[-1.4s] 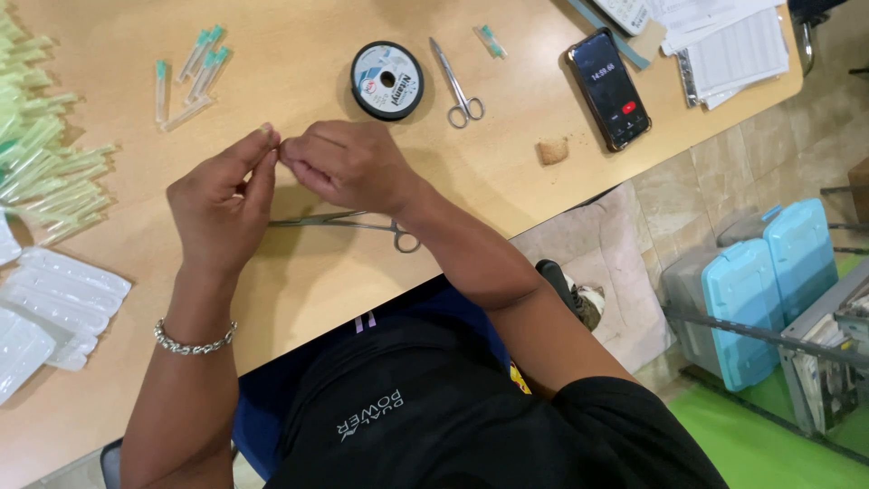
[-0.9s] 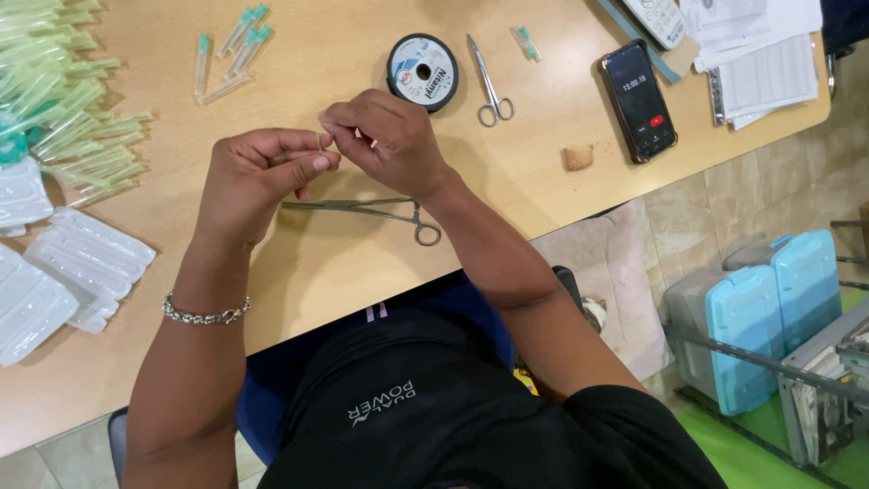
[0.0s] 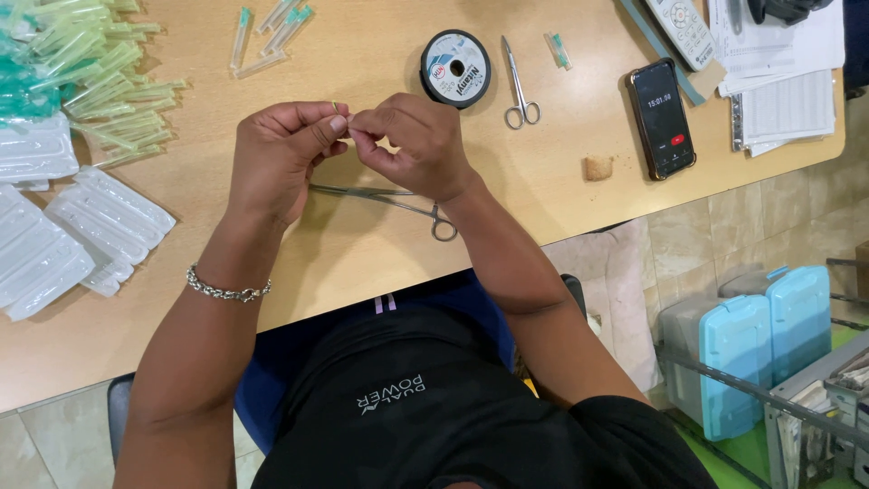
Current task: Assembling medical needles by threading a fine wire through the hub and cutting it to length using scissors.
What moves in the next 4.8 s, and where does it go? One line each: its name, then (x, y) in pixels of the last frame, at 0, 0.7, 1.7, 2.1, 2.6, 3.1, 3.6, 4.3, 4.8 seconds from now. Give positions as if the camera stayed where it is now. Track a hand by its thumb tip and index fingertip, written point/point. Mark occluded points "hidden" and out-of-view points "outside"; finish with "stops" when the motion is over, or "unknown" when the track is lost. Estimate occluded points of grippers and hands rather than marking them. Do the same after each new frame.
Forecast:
clear plastic needle cap: (261, 65) (261, 65) (261, 65) (261, 65) (261, 65) (261, 65) (261, 64) (334, 112) (341, 115)
fine needle with yellowish hub: (338, 111) (361, 154) (350, 125) (341, 138) (346, 138) (338, 139) (348, 128) (362, 111) (359, 110)
left hand: (345, 120)/(341, 115) (367, 163)/(335, 131) (346, 129)/(349, 132) (342, 134)/(338, 150) (338, 139)/(342, 149) (341, 141)/(342, 136) (262, 79)/(249, 55) (315, 113)/(333, 105) (321, 116)/(341, 108)
right hand: (360, 122)/(353, 129) (361, 156)/(342, 128) (360, 118)/(360, 121) (340, 162)/(322, 106) (351, 147)/(329, 114) (345, 139)/(341, 132) (367, 112)/(361, 113) (376, 104)/(371, 107) (376, 101)/(370, 108)

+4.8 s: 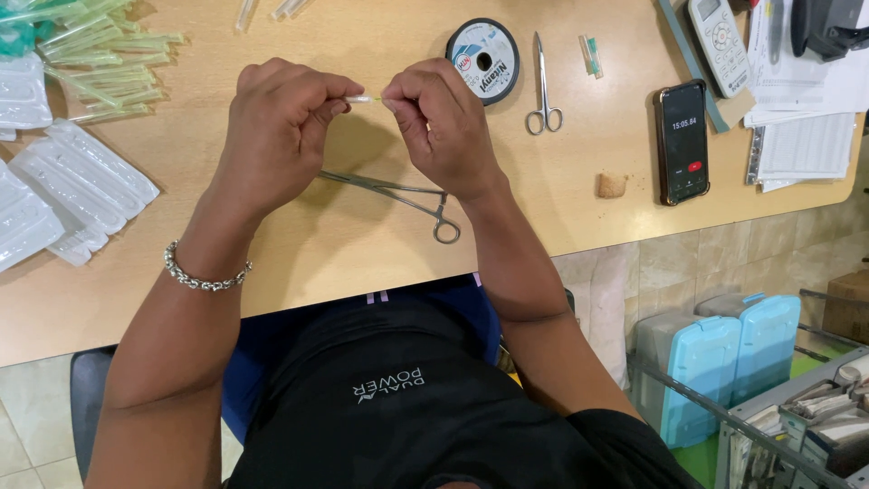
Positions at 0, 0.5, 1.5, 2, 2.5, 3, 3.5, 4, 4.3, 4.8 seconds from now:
clear plastic needle cap: (356, 99) (360, 102) (364, 112) (358, 111) (365, 118) (354, 107) (354, 118) (366, 143) (366, 137) (363, 128)
fine needle with yellowish hub: (379, 99) (376, 102) (373, 112) (368, 110) (378, 117) (371, 102) (366, 125) (370, 147) (375, 139) (370, 129)
left hand: (334, 97)/(358, 92) (342, 105)/(365, 97) (364, 110)/(367, 114) (354, 109)/(357, 75) (353, 116)/(355, 78) (342, 110)/(366, 97) (352, 119)/(357, 132) (368, 148)/(367, 151) (365, 145)/(361, 149) (365, 132)/(373, 108)
right hand: (399, 92)/(390, 98) (393, 95)/(387, 99) (382, 107)/(379, 105) (374, 112)/(374, 102) (364, 132)/(368, 88) (387, 116)/(389, 78) (368, 140)/(368, 87) (364, 155)/(360, 127) (372, 144)/(371, 130) (369, 131)/(370, 121)

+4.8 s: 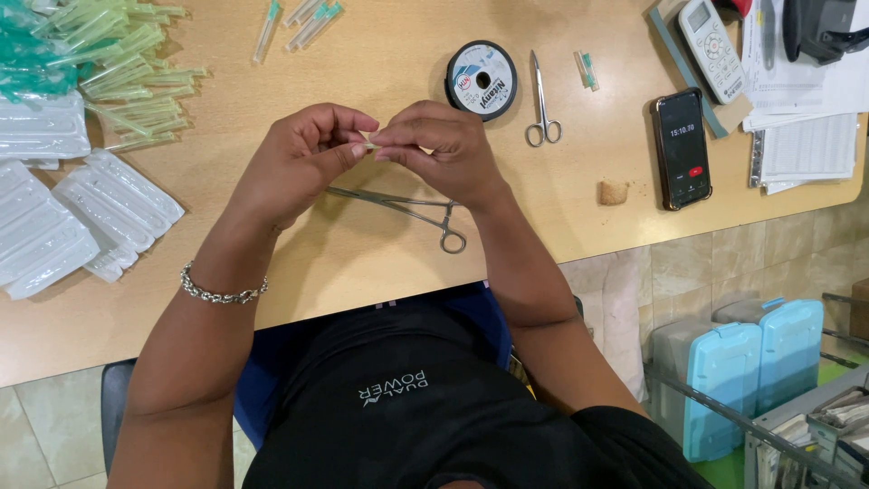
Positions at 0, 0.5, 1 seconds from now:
clear plastic needle cap: (367, 145) (369, 132) (364, 126)
fine needle with yellowish hub: (373, 147) (374, 130) (372, 123)
left hand: (369, 149)/(376, 126) (372, 146)/(363, 115) (371, 138)/(356, 114)
right hand: (372, 149)/(373, 139) (378, 128)/(385, 112) (374, 126)/(377, 98)

